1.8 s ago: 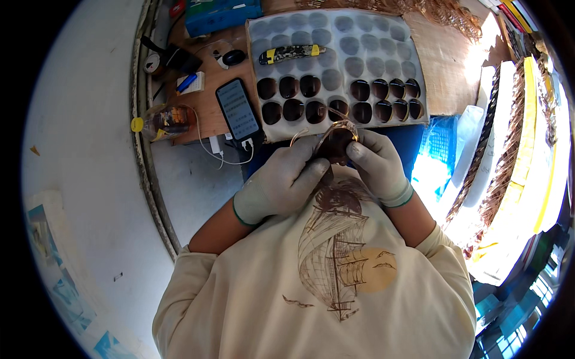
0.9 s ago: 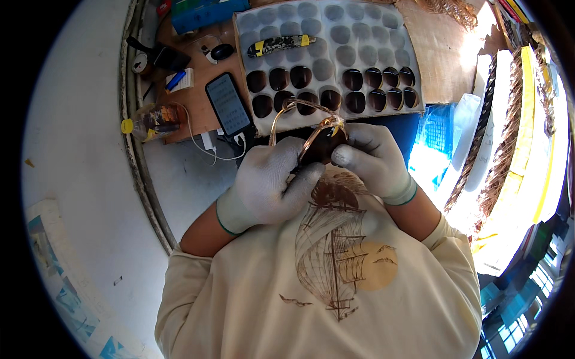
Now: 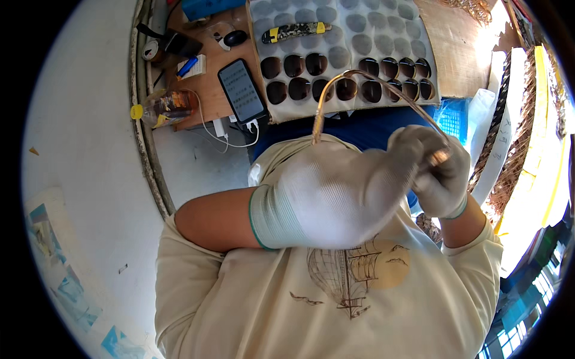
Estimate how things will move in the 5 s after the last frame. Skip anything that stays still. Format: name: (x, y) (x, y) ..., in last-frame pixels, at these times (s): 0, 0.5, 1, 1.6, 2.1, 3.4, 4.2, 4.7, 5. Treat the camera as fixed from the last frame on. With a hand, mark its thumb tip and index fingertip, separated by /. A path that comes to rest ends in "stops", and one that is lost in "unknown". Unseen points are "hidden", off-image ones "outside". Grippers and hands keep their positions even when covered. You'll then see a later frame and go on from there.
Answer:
clear amber sunglasses frame: (418, 148) (341, 168) (427, 91) (432, 86) (388, 133) (364, 137) (349, 133) (347, 101) (356, 87)
dark tinted lens: (368, 68) (368, 68) (368, 67) (349, 103) (355, 122) (367, 131) (356, 130) (346, 100) (346, 96)
left hand: (387, 181)/(409, 140) (314, 189)/(318, 165) (372, 68)/(360, 54) (360, 103)/(350, 89) (365, 127)/(368, 110) (351, 136)/(359, 128) (336, 138)/(338, 134) (336, 116)/(336, 96) (341, 112)/(342, 91)
right hand: (398, 176)/(401, 164) (343, 184)/(345, 165) (445, 98)/(432, 95) (424, 116)/(429, 71) (390, 145)/(377, 132) (378, 145)/(359, 139) (362, 143)/(360, 141) (349, 119)/(357, 113) (360, 117)/(376, 109)

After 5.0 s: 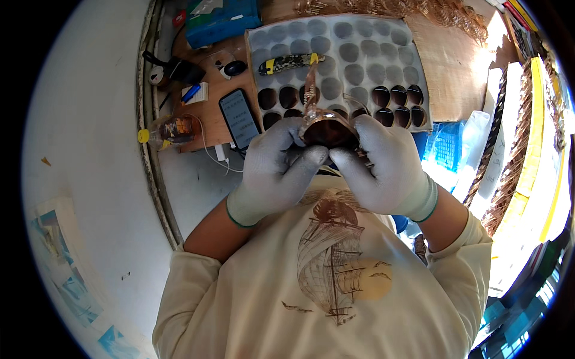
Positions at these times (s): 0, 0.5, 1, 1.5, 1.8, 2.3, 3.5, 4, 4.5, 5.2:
clear amber sunglasses frame: (329, 133) (367, 106) (445, 80) (446, 89) stops
clear amber sunglasses frame: hidden hidden hidden (296, 94) (323, 153) (336, 140) (336, 156) (331, 155) stops
dark tinted lens: (329, 134) (364, 114) hidden hidden hidden hidden hidden hidden hidden hidden
dark tinted lens: (338, 113) (338, 113) (338, 113) (339, 120) (339, 153) (336, 139) (337, 155) (329, 151) (330, 161) (321, 162)
left hand: (321, 151)/(322, 131) (338, 87)/(341, 88) (281, 9)/(282, 5) (305, 118)/(285, 114) (312, 184)/(312, 157) (328, 154)/(329, 144) (324, 165)/(331, 153) (317, 167)/(323, 164) (317, 181)/(322, 169) (318, 181)/(310, 136)
right hand: (337, 156)/(353, 148) (382, 129)/(371, 114) (435, 92)/(434, 83) (344, 129)/(348, 117) (354, 149)/(352, 142) (352, 145)/(355, 123) (357, 147)/(330, 136) (346, 155)/(332, 154) (345, 175)/(338, 168) (336, 174)/(349, 169)

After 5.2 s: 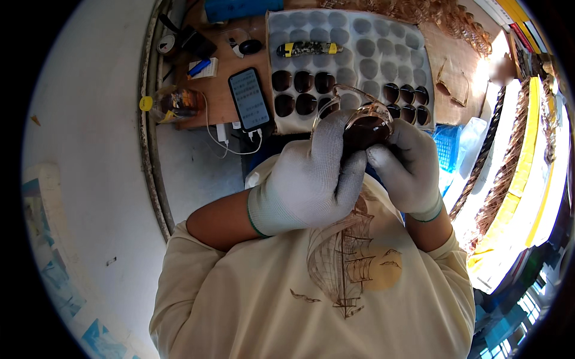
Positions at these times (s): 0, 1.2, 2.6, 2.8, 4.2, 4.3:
clear amber sunglasses frame: (361, 133) (432, 123) (351, 168) (343, 171) (360, 146) (359, 147)
dark tinted lens: (365, 134) (417, 143) hidden hidden hidden hidden
dark tinted lens: hidden (370, 112) (350, 165) (341, 167) (359, 144) (358, 144)
left hand: (350, 157)/(349, 111) (373, 123)/(365, 106) (335, 174)/(342, 165) (327, 177)/(335, 167) (344, 144)/(344, 141) (343, 144)/(342, 140)
right hand: (367, 151)/(376, 149) (415, 148)/(434, 117) (362, 177)/(351, 175) (357, 177)/(343, 172) (361, 158)/(353, 152) (358, 160)/(352, 154)

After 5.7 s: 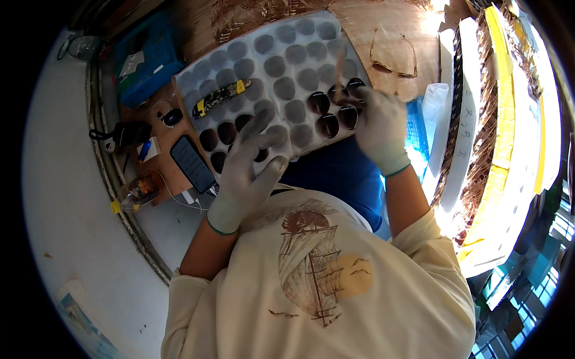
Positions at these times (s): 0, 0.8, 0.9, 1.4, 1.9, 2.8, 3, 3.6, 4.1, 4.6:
clear amber sunglasses frame: (352, 97) (392, 68) stops
clear amber sunglasses frame: hidden hidden hidden (196, 41) (271, 172) (273, 199) (286, 207) (280, 206) (286, 196) (332, 189)
dark tinted lens: (243, 123) (244, 124) (243, 124) (284, 139) (269, 182) (269, 203) (279, 212) (272, 218) (275, 211) (343, 193)
left hand: (280, 159)/(276, 137) (225, 23)/(226, 25) (222, 22)/(225, 25) (181, 20)/(187, 16) (266, 194)/(270, 175) (262, 215)/(271, 200) (274, 219)/(282, 204) (282, 231)/(275, 216) (280, 222)/(258, 187) (331, 159)/(332, 147)
right hand: (363, 107)/(361, 94) (254, 128)/(252, 119) (256, 127)/(254, 119) (299, 148)/(293, 141) (289, 180)/(289, 160) (289, 198)/(293, 202) (301, 202)/(293, 203) (293, 216)/(284, 202) (295, 209)/(307, 204) (352, 198)/(355, 187)

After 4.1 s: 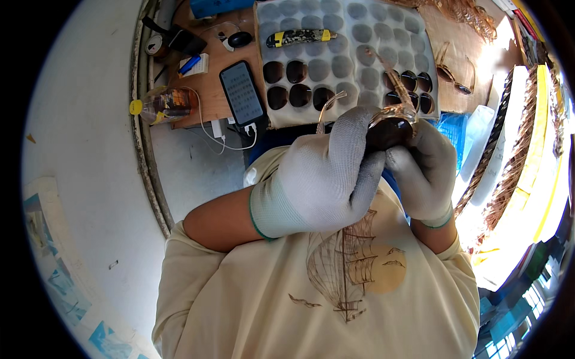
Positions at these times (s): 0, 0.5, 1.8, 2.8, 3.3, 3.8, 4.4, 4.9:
clear amber sunglasses frame: (385, 131) (400, 153) (358, 147) (354, 153) (359, 152) (366, 139) (382, 140) (447, 86)
dark tinted lens: (388, 133) (410, 158) hidden hidden hidden hidden hidden hidden
dark tinted lens: (391, 79) (391, 79) (349, 144) (357, 150) (362, 148) (367, 135) (385, 141) hidden
left hand: (368, 157)/(367, 108) (408, 124)/(405, 117) (345, 151)/(351, 139) (334, 158)/(337, 152) (340, 157)/(339, 148) (352, 146)/(353, 123) (371, 155)/(385, 133) (342, 120)/(344, 102)
right hand: (385, 150)/(394, 150) (415, 168)/(420, 159) (368, 171)/(354, 160) (369, 167)/(358, 158) (366, 166)/(360, 154) (362, 153)/(362, 138) (363, 161)/(351, 133) (448, 92)/(446, 93)

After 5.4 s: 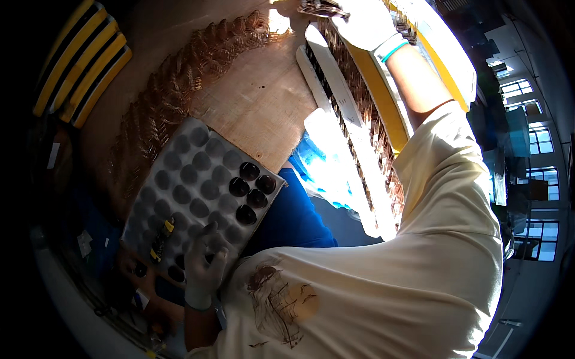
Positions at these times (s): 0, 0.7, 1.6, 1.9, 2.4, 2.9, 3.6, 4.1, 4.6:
clear amber sunglasses frame: (322, 9) (378, 34) hidden hidden hidden hidden hidden hidden hidden
clear amber sunglasses frame: (322, 6) (376, 30) hidden hidden hidden hidden hidden hidden hidden
clear amber sunglasses frame: (325, 11) (377, 39) (383, 41) (379, 42) hidden hidden hidden hidden hidden
clear amber sunglasses frame: hidden hidden hidden hidden hidden hidden (201, 294) (227, 285) (234, 287)
dark tinted lens: (212, 261) (212, 261) (212, 261) (212, 261) (212, 261) (212, 261) (230, 270) (233, 287) (232, 285)
left hand: (220, 251)/(216, 235) (235, 265)/(231, 253) (236, 270)/(232, 257) (241, 268)/(237, 255) (156, 215)/(150, 202) (127, 160)/(130, 162) (213, 310)/(209, 296) (234, 299)/(224, 287) (237, 301)/(237, 290)
right hand: (332, 17)/(330, 4) (394, 58)/(379, 36) (381, 57)/(378, 38) (381, 53)/(374, 40) (386, 32)/(393, 27) (206, 211)/(196, 193) (240, 266)/(233, 264) (243, 287)/(231, 280) (239, 278)/(232, 277)

